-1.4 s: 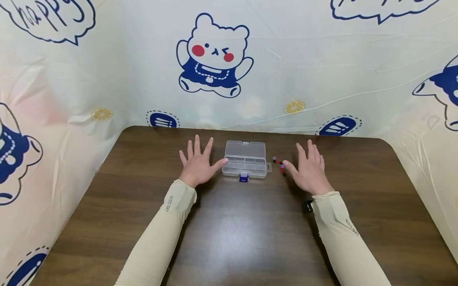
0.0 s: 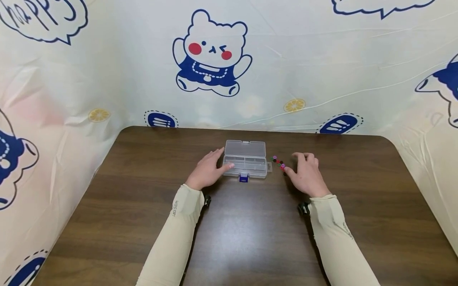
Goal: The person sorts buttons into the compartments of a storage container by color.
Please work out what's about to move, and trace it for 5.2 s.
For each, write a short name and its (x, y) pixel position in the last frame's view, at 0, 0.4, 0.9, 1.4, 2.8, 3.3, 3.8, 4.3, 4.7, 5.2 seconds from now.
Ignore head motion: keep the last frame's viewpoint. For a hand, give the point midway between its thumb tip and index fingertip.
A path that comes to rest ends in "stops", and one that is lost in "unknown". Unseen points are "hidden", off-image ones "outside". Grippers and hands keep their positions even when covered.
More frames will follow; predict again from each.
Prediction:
black button: hidden hidden hidden hidden hidden (284, 169) (279, 167) (274, 164) (270, 163) (265, 161)
right hand: (284, 162) (282, 170) (279, 173) (279, 174) (280, 174) (279, 172) (275, 169) (270, 164) (266, 162) (259, 161)

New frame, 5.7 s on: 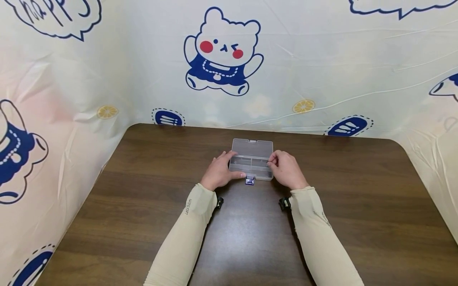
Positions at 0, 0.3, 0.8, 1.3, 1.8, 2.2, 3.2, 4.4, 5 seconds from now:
right hand: (263, 163) (263, 163) (265, 163) (265, 163) (270, 161) (277, 158) (284, 160) (285, 164) (285, 164)

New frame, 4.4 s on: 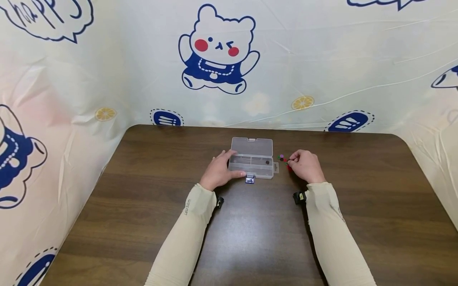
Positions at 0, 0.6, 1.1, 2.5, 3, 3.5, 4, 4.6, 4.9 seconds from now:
black button: (288, 161) (288, 161) (288, 161) (286, 159) (283, 159) (279, 159) (275, 160) (270, 163) (268, 164)
right hand: (285, 162) (285, 162) (285, 163) (283, 158) (280, 157) (275, 158) (270, 160) (265, 163) (264, 164)

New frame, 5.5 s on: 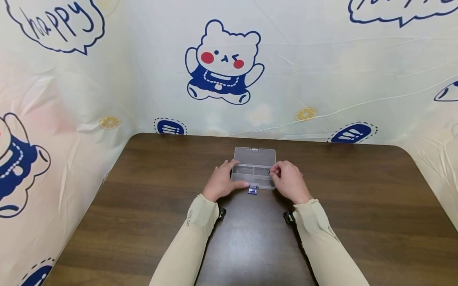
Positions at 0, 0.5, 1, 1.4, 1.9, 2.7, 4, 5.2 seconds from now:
right hand: (266, 174) (265, 174) (265, 173) (268, 171) (277, 167) (280, 167) stops

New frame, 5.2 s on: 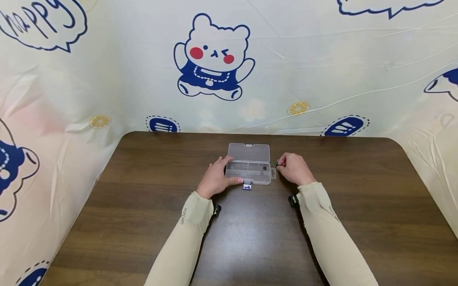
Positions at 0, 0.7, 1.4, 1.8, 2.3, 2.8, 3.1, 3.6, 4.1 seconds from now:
black button: (278, 164) (278, 164) (276, 164) (275, 164) (273, 164) (270, 165) (267, 166) (262, 166) (257, 167)
right hand: (273, 166) (273, 165) (272, 164) (271, 163) (270, 164) (265, 165) (262, 166) (257, 167) (253, 167)

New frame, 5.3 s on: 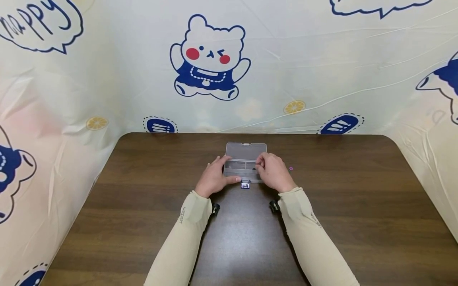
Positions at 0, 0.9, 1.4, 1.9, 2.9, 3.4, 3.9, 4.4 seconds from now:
right hand: (250, 165) (264, 165) (270, 163) (278, 163) (286, 166) stops

